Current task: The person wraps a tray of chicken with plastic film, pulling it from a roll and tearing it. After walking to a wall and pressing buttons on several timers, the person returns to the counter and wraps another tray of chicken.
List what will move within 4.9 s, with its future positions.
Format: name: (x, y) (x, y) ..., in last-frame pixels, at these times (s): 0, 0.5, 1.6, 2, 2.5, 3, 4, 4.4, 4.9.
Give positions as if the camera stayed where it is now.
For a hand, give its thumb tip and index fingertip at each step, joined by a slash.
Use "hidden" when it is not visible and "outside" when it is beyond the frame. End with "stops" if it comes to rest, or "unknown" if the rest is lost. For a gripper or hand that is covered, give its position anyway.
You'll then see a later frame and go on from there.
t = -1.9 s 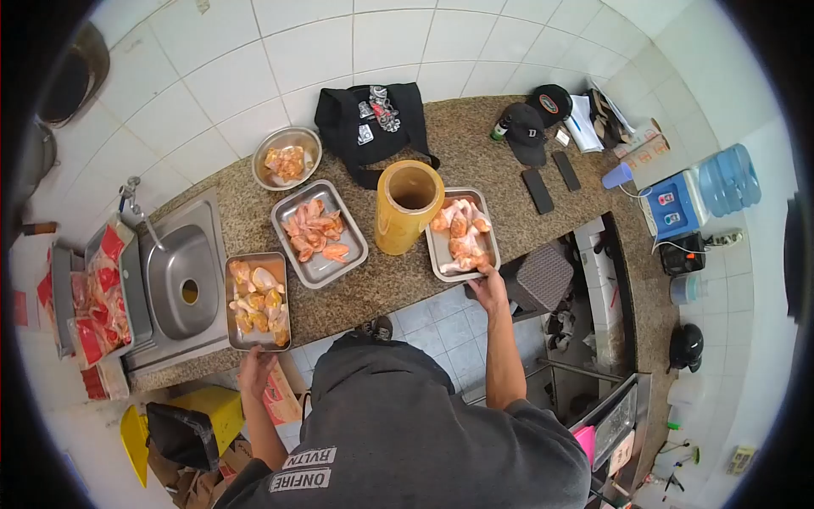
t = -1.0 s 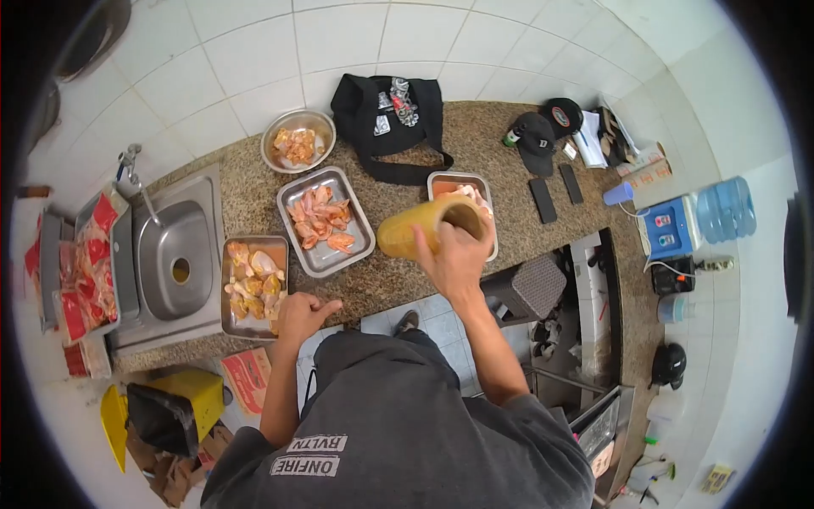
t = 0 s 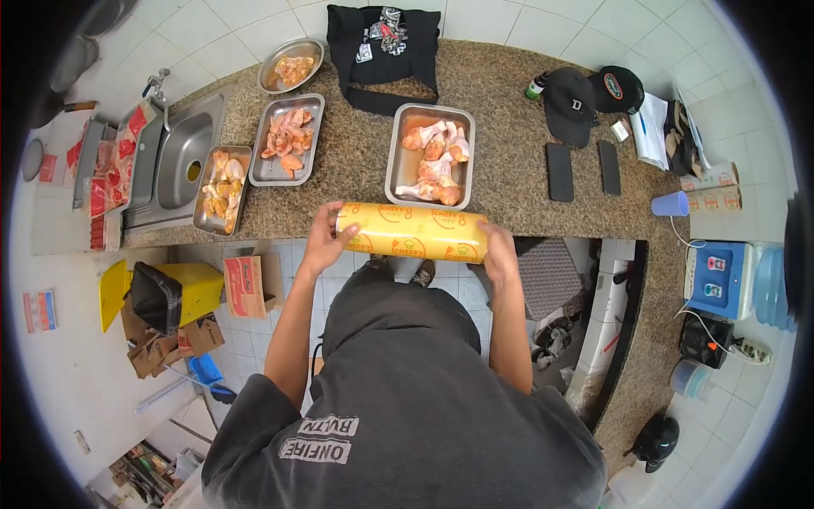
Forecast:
yellow roll of plastic film: (412, 233) (387, 207) (327, 222) (330, 225) (335, 227) (294, 196) (398, 216) (393, 220) (392, 211)
left hand: (356, 224)/(344, 199) (344, 258)/(313, 222) (283, 229)/(293, 214) (285, 225)/(297, 219) (288, 221)/(298, 220) (274, 196)/(270, 162) (426, 202)/(437, 201) (417, 216)/(424, 196) (410, 220)/(410, 206)
right hand: (481, 217)/(471, 221) (402, 192)/(398, 168) (291, 209)/(293, 206) (301, 196)/(300, 195) (310, 182)/(320, 186) (406, 204)/(408, 205) (484, 219)/(469, 218) (458, 239)/(454, 241) (461, 221)/(460, 230)

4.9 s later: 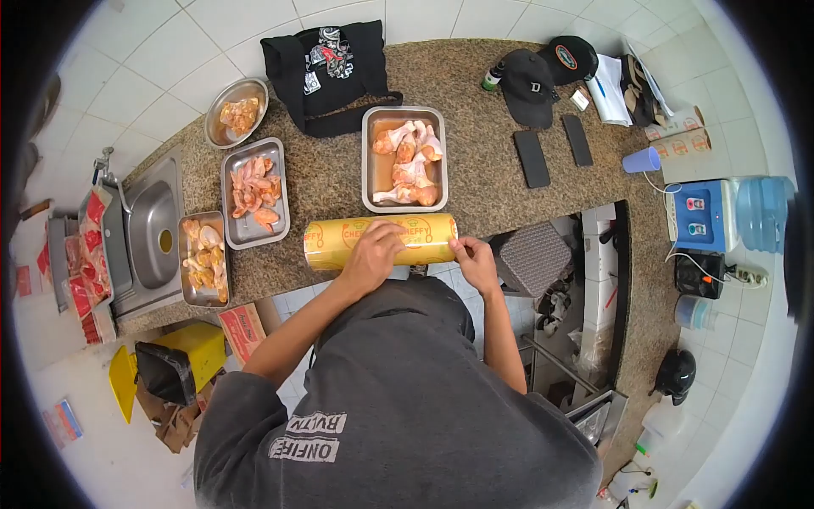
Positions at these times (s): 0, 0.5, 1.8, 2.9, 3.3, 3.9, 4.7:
left hand: (406, 254)/(402, 239) (406, 250)/(396, 241) (402, 253)/(389, 233) (394, 255)/(394, 248) (396, 250)/(394, 247) (400, 248)/(393, 244) (384, 272)/(386, 265)
right hand: (453, 238)/(453, 246) (436, 244)/(436, 232) (406, 244)/(408, 237) (410, 255)/(407, 243) (432, 241)/(427, 233) (432, 259)/(429, 251) (436, 247)/(434, 244)

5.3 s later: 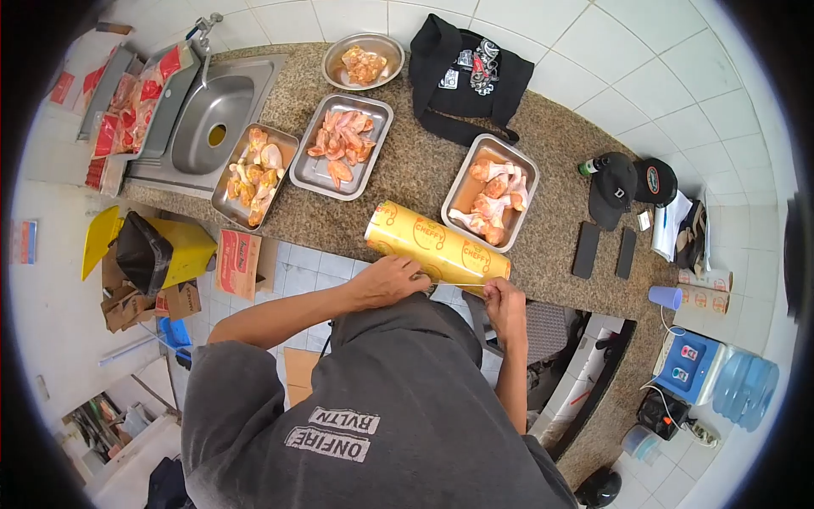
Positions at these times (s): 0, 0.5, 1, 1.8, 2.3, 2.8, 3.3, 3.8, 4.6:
left hand: (410, 285)/(414, 277) (388, 275)/(394, 268) (394, 255)/(402, 253) (462, 172)/(462, 167) (544, 97)/(538, 103) (430, 202)/(454, 226) (609, 48)/(600, 52) (557, 90)/(561, 87) (517, 125)/(520, 125)
right hand: (490, 284)/(490, 284) (491, 289)/(491, 286) (515, 313)/(508, 304) (629, 340)/(624, 330) (624, 227)/(632, 219) (607, 381)/(618, 372) (728, 261)/(723, 270) (625, 140)/(618, 143) (566, 172)/(566, 160)

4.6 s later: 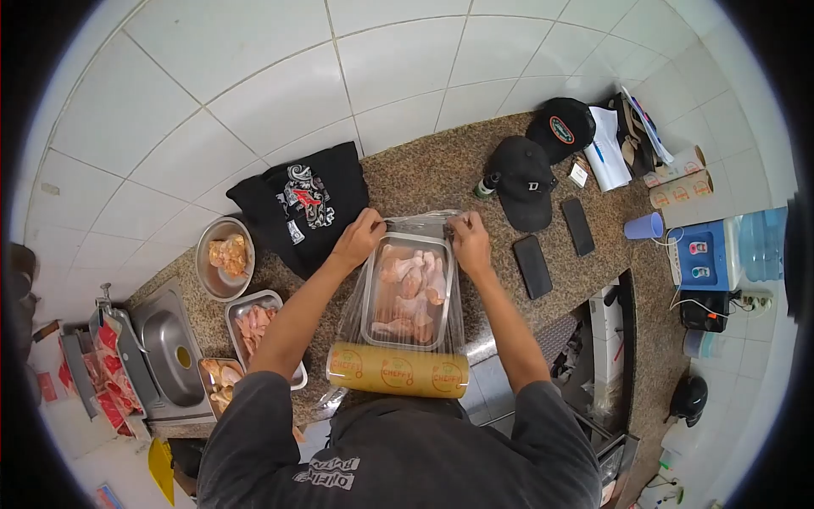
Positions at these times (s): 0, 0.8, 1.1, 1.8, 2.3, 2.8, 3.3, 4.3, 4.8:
steel tray of pink chicken drumsticks: (407, 291) (407, 291) (407, 291) (416, 294) (414, 294) (413, 293) (414, 298) (423, 294) (421, 293)
left hand: (379, 227)/(381, 225) (369, 214)/(368, 225) (372, 205)/(373, 219) (375, 211)/(377, 223) (378, 241)/(375, 247) (374, 248)/(376, 244) (392, 270)/(395, 250) (389, 253)/(396, 245) (385, 263)/(388, 258)
right hand: (459, 227)/(451, 216) (463, 224)/(457, 217) (457, 223)/(452, 216) (468, 231)/(463, 227) (461, 267)/(457, 260) (466, 274)/(455, 266) (476, 289)/(463, 275) (469, 311)/(465, 312) (459, 309)/(461, 302)

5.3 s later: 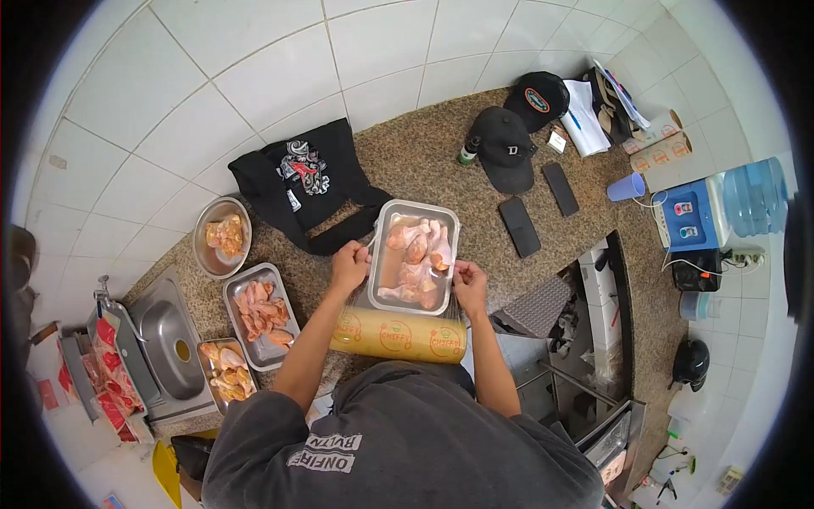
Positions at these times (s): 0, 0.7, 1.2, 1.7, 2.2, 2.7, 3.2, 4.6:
yellow roll of plastic film: (398, 335) (398, 335) (398, 335) (398, 335) (398, 335) (407, 279) (406, 290) (392, 461)
steel tray of pink chicken drumsticks: (413, 257) (413, 257) (420, 191) (400, 341) (401, 305) stops
left hand: (367, 245)/(365, 254) (371, 247)/(377, 251) (362, 165)/(366, 181) (354, 332)/(359, 340) (359, 297)/(364, 303) (346, 221)/(337, 228) (323, 216)/(341, 215) (334, 385)/(346, 380)
right hand: (454, 268)/(452, 261) (457, 263)/(448, 264) (478, 180)/(467, 195) (447, 338)/(441, 352) (440, 308)/(437, 315) (481, 230)/(473, 239) (494, 216)/(478, 221) (470, 362)/(464, 356)

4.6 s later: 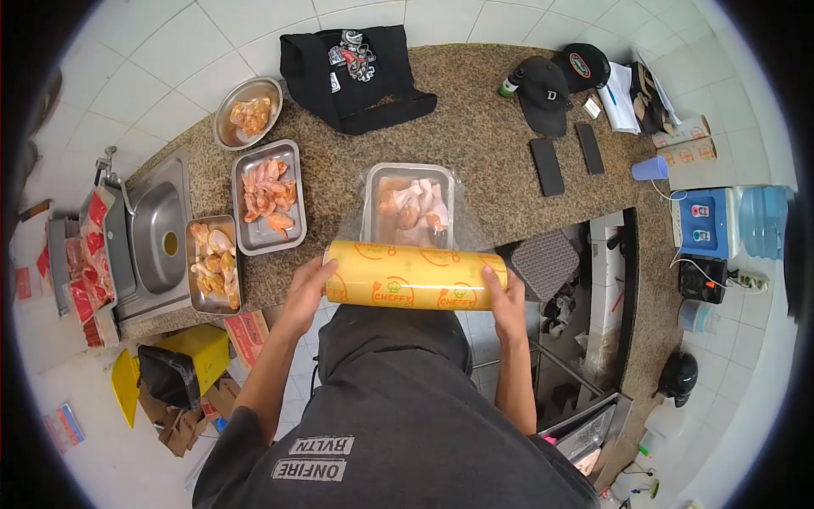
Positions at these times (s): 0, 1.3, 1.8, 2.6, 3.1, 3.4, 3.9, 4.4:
yellow roll of plastic film: (415, 277) (407, 273) (425, 222) (459, 123) stops
steel tray of pink chicken drumsticks: (410, 214) (411, 232) (422, 176) (421, 174) (424, 169) (448, 85) (433, 234) (411, 206)
left hand: (331, 257)/(346, 259) (416, 177)/(410, 173) (430, 116)/(422, 115) (378, 144)/(376, 143) (381, 133)/(390, 143) (403, 39)/(424, 52) (388, 205)/(407, 212) (383, 167)/(388, 174)
right hand: (488, 264)/(481, 262) (487, 265)/(475, 279) (478, 228)/(477, 247) (458, 152)/(456, 146) (466, 143)/(450, 142) (505, 64)/(485, 67) (489, 214)/(476, 218) (460, 204)/(449, 211)

